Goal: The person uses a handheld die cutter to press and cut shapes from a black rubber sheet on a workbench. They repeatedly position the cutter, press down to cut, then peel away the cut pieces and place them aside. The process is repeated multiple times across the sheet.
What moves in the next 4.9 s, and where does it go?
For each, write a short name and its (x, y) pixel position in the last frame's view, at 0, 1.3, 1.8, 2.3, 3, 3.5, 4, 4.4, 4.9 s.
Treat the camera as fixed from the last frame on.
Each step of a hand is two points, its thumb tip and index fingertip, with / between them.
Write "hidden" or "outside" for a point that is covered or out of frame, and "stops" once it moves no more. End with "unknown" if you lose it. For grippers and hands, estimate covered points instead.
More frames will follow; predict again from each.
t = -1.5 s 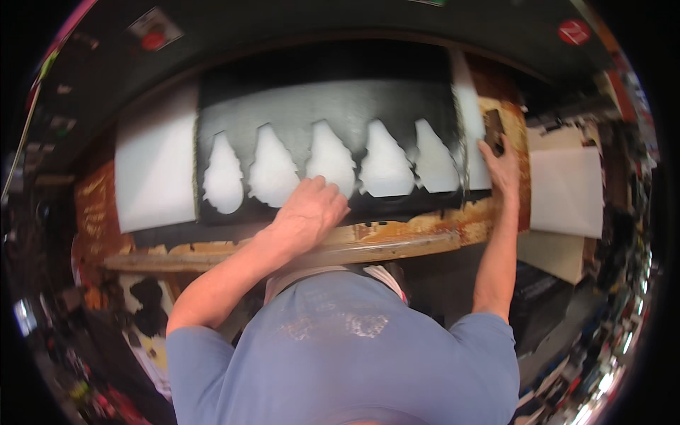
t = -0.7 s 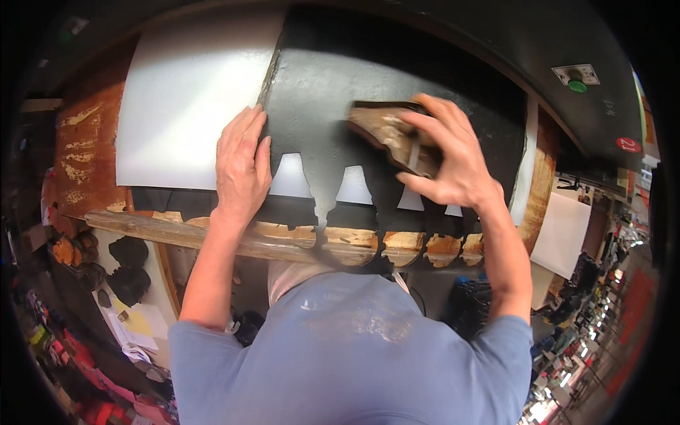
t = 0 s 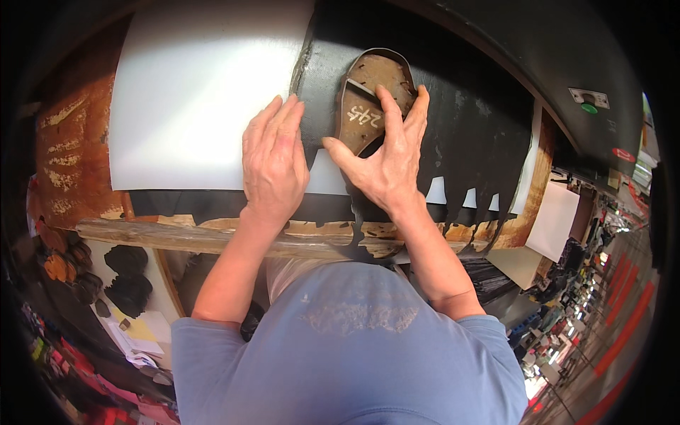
brown sole-shaped die cutter marked 245: (374, 104) (316, 89) (316, 89) (316, 89) (316, 89) (379, 131) (387, 143) (396, 163) hidden
black rubber sheet with cutouts: (425, 143) (425, 143) (422, 162) (401, 147) (399, 171) (399, 171) (399, 171) (399, 171) (387, 187)
wooden sliding table with white cutting board: (329, 209) (382, 208) (393, 211) (384, 201) (363, 232) (363, 232) (363, 232) (383, 243) (377, 234)
left hand: (292, 132)/(299, 102) (313, 206)/(318, 201) (346, 202)/(334, 208) (326, 198)/(320, 205) (299, 193)/(300, 177) (285, 152)/(288, 129) (288, 153)/(292, 131) (334, 240)/(340, 238) (336, 223)/(338, 225)
right hand: (331, 147)/(385, 85) (425, 147)/(455, 116) (538, 177)/(532, 174) (454, 185)/(454, 185) (349, 160)/(373, 121) (369, 173)/(383, 137) (371, 170)/(385, 144) (444, 184)/(456, 176) (474, 200)/(471, 197)

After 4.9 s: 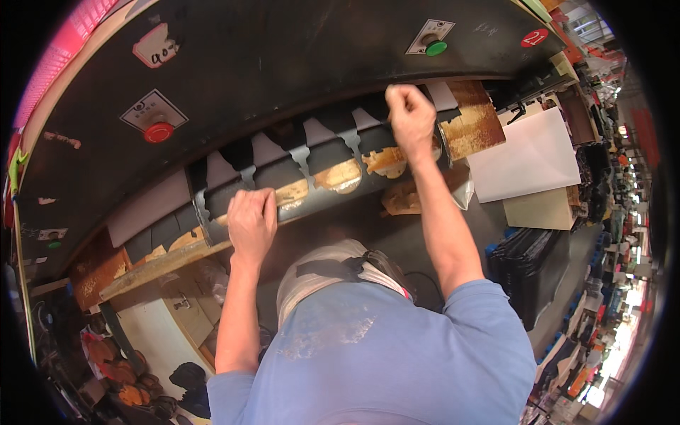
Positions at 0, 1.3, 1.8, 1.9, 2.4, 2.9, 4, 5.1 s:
brown sole-shaped die cutter marked 245: hidden (265, 102) (324, 87) (324, 87) (326, 86) hidden (321, 87) (373, 69)
black rubber sheet with cutouts: (297, 136) (308, 109) (308, 109) (308, 109) (308, 109) (325, 127) (309, 117) (309, 117)
wooden sliding table with white cutting board: (297, 170) (295, 175) (295, 175) (295, 175) (310, 169) (324, 156) (321, 163) (321, 163)
left hand: (270, 195)/(270, 193) (236, 137)/(231, 117) (240, 141)/(237, 123) (238, 145)/(236, 127) (283, 203)/(284, 201) (279, 188)/(277, 187) (282, 164)/(280, 157) (267, 128)/(269, 108)
right hand: (385, 91)/(385, 96) (271, 129)/(270, 96) (323, 119)/(323, 93) (323, 119)/(324, 92) (351, 81)/(356, 66) (381, 120)/(382, 124) (313, 110)/(323, 77) (365, 101)/(373, 73)

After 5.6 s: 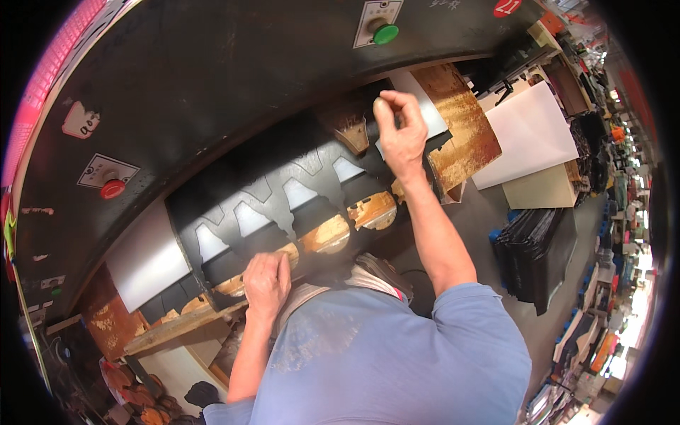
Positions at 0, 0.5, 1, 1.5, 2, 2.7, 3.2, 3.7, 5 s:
brown sole-shaped die cutter marked 245: (348, 123) (348, 123) (348, 123) (348, 123) (309, 128) (336, 130) (363, 122) (363, 125) (358, 127)
black rubber sheet with cutouts: (282, 172) (316, 171) (317, 168) (309, 168) (299, 169) stops
wooden sliding table with white cutting board: (303, 215) (324, 205) (322, 200) (323, 198) (330, 214) stops
left hand: (283, 256)/(281, 257) (277, 241)/(273, 241) (277, 236)/(272, 238) (269, 248)/(267, 255) (254, 172)/(246, 153) (254, 173)/(249, 154) (254, 174)/(251, 157) (254, 176)/(252, 158) (234, 178)/(233, 165)
right hand: (373, 104)/(379, 95) (387, 172)/(388, 173) (380, 178)/(382, 178) (378, 175)/(383, 166) (296, 153)/(312, 112) (335, 157)/(328, 109) (364, 159)/(382, 113) (365, 166)/(377, 119) (366, 176)/(386, 128)

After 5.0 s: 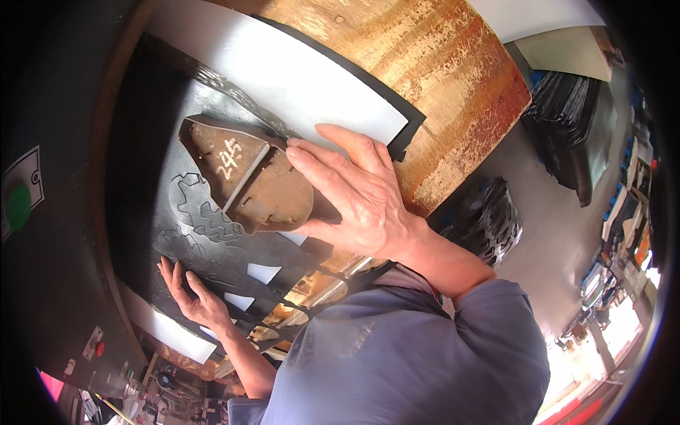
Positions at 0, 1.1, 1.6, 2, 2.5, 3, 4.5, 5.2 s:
brown sole-shaped die cutter marked 245: (246, 175) (290, 133) (297, 129) (280, 132) (262, 131) (262, 131) (262, 131) (264, 141)
black rubber sheet with cutouts: (218, 239) (218, 239) (218, 239) (218, 239) (218, 239) (235, 255) (233, 256) (208, 274)
wooden sliding table with white cutting board: (297, 266) (297, 266) (297, 266) (297, 266) (285, 261) (279, 240) (303, 233) (288, 260)
left hand: (186, 274)/(177, 261) (200, 266)/(185, 255) (200, 265)/(187, 255) (214, 301)/(204, 292) (292, 298)/(289, 301) (280, 295)/(278, 296) (295, 298)/(293, 302) (307, 303)/(301, 304)
right hand: (306, 229)/(292, 151) (332, 197)/(340, 125) (334, 193)/(343, 115) (325, 192)/(330, 113) (311, 154)/(314, 105) (301, 418)/(325, 391) (377, 207)/(385, 212) (266, 170)/(253, 106)

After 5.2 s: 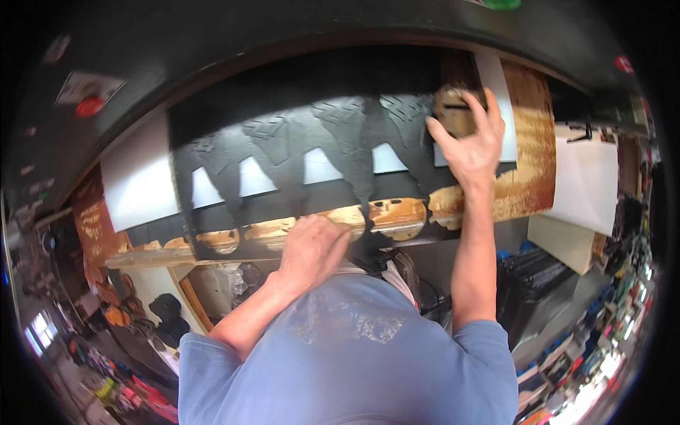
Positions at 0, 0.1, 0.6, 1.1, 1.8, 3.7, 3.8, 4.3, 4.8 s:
brown sole-shaped die cutter marked 245: (457, 112) (474, 110) (528, 132) (525, 146) stops
stack of cut black rubber sole pieces: (209, 152) (209, 152) (209, 152) (187, 146) (281, 120) (346, 92) (345, 90) (394, 86) (414, 94)
left hand: (344, 236)/(344, 231) (314, 223)/(315, 214) (182, 151)/(171, 141) (189, 134)/(209, 123) (236, 129)/(241, 121) (304, 102)/(317, 109) (310, 100)/(323, 105) (297, 111)/(296, 93) (370, 100)/(372, 106)
right hand: (434, 123)/(467, 95) (462, 130)/(484, 108) (521, 130)/(533, 126) (227, 157)/(220, 122) (314, 130)/(303, 109) (366, 127)/(366, 98) (359, 128)/(365, 98) (395, 104)/(392, 104) (434, 128)/(438, 102)

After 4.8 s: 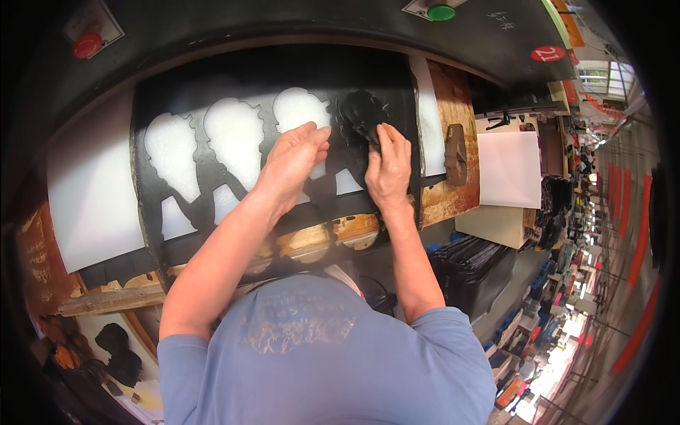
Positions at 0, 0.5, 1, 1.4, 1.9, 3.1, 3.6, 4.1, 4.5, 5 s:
brown sole-shaped die cutter marked 245: (456, 155) (456, 155) (456, 155) (456, 155) (456, 155) (456, 155) (456, 155) (456, 155) (456, 155) (452, 139)
stack of cut black rubber sole pieces: (361, 117) (362, 116) (394, 114) (427, 121) (308, 188) (97, 298) (123, 366) stops
left hand: (327, 125)/(323, 128) (331, 115)/(343, 121) (333, 125)/(331, 117) (339, 149)/(338, 122) (279, 138)/(303, 134) (102, 319)/(91, 309) (114, 348)/(112, 350) (113, 353)/(114, 355) (233, 224)/(228, 197) (310, 212)/(309, 190)
right hand: (378, 146)/(383, 124) (352, 145)/(374, 122) (389, 129)/(397, 121) (431, 132)/(430, 124) (349, 183)/(335, 178) (288, 130)/(287, 114) (303, 119)/(302, 105) (294, 131)/(295, 117) (316, 130)/(314, 117) (436, 145)/(461, 135)

